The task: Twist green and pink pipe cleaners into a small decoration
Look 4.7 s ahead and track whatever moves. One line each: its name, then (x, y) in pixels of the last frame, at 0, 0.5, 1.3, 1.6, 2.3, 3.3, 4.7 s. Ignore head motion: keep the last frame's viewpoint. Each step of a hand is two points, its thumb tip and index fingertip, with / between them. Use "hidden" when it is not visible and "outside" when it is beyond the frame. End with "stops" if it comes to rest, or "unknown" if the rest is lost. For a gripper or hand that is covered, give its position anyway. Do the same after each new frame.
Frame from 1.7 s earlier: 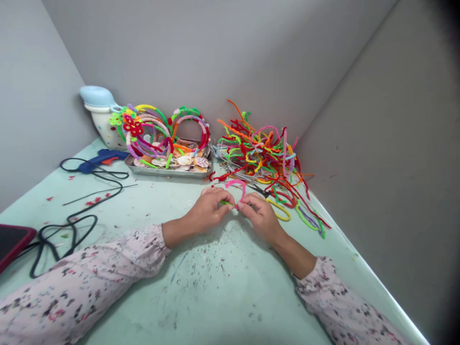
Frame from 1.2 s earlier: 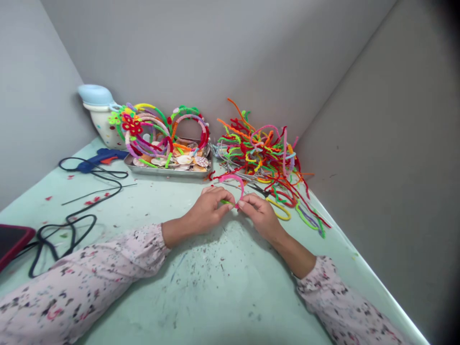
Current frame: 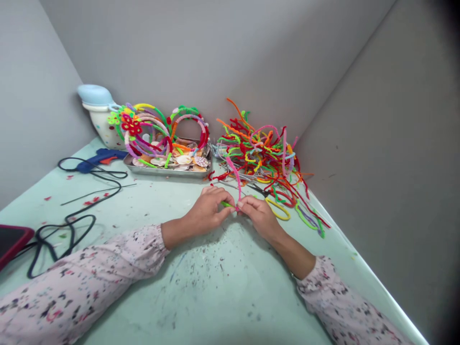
right hand: (240, 204)/(239, 213) (239, 203)/(238, 211) (237, 205)/(235, 202) (237, 204)/(236, 201) (236, 204)/(237, 202) (238, 204)/(237, 202) (242, 203)/(239, 207)

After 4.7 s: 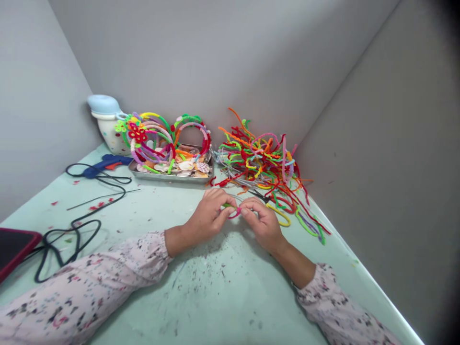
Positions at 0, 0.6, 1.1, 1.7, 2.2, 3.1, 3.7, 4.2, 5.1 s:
pink and green pipe cleaner piece: (236, 212) (233, 206) (233, 205) (230, 201) (231, 198) (236, 204) (238, 206) stops
left hand: (236, 209)/(236, 211) (233, 204)/(236, 208) (233, 204)/(234, 208) (226, 197)/(230, 199) (224, 194)/(227, 193) (232, 204)/(233, 204) (233, 204)/(234, 206) (236, 208)/(235, 211) (235, 209)/(236, 212)
right hand: (243, 209)/(240, 214) (245, 206)/(241, 206) (248, 205)/(247, 201) (245, 210)/(235, 204) (249, 205)/(241, 205) (241, 209)/(241, 204) (241, 209)/(243, 207) stops

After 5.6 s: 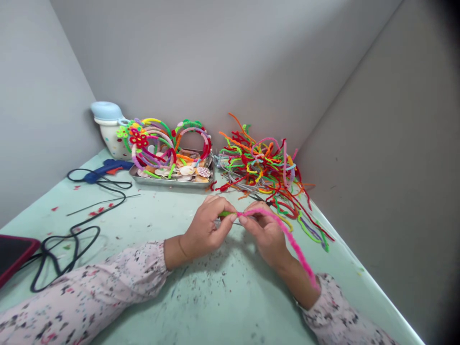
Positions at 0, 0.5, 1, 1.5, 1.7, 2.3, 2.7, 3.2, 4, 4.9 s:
right hand: (241, 217)/(245, 218) (241, 215)/(245, 217) (245, 210)/(245, 220) (244, 210)/(245, 222) (243, 209)/(246, 222) (245, 212)/(245, 207) (241, 213)/(237, 207) (241, 212)/(238, 207) (242, 211)/(239, 207) (243, 209)/(239, 214)

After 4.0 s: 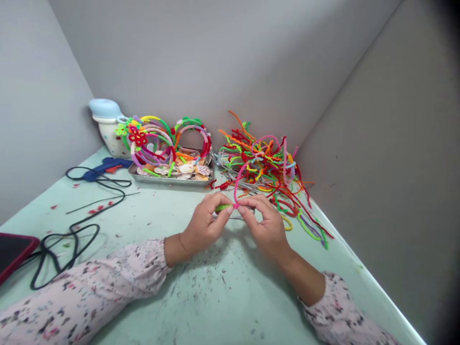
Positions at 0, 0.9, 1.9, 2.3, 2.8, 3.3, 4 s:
right hand: (242, 208)/(239, 204) (243, 206)/(239, 211) (243, 206)/(242, 217) (244, 206)/(244, 217) (244, 205)/(244, 217) (242, 207)/(244, 221) (242, 209)/(242, 221)

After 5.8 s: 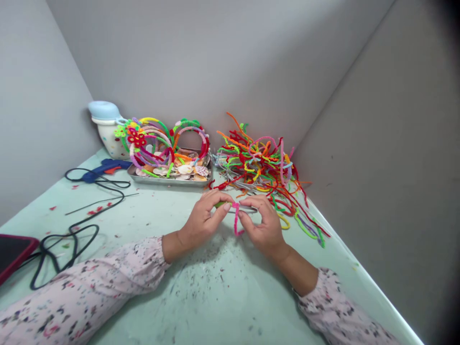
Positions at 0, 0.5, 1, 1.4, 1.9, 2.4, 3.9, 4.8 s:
left hand: (230, 205)/(233, 207) (232, 207)/(234, 209) (233, 206)/(234, 209) (233, 207)/(233, 211) (234, 207)/(234, 211) (233, 208)/(233, 212) (236, 213)/(233, 214) (237, 216)/(231, 215)
right hand: (241, 212)/(241, 204) (240, 211)/(240, 207) (241, 211)/(241, 208) (239, 211)/(241, 208) (238, 211)/(243, 212) (238, 211)/(241, 210) (241, 206)/(243, 217) (239, 208)/(241, 221)

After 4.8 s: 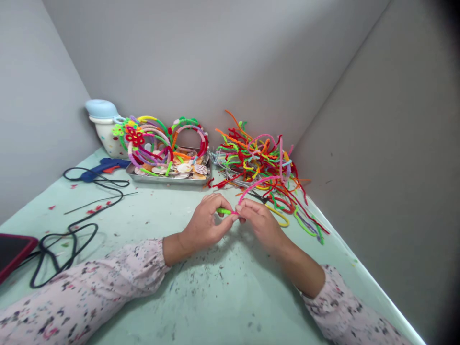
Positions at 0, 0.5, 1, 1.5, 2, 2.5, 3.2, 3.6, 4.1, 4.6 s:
left hand: (237, 215)/(231, 214) (233, 209)/(229, 209) (228, 206)/(229, 206) (227, 206)/(228, 207) (228, 208)/(228, 209) (229, 209)/(229, 209) (230, 210)/(231, 211) stops
right hand: (238, 207)/(241, 220) (240, 204)/(239, 207) (237, 209)/(237, 204) (237, 208)/(236, 204) (237, 209)/(235, 205) (237, 210)/(236, 207) (240, 209)/(236, 213) (242, 207)/(237, 214) (242, 207)/(239, 218) (242, 207)/(240, 221)

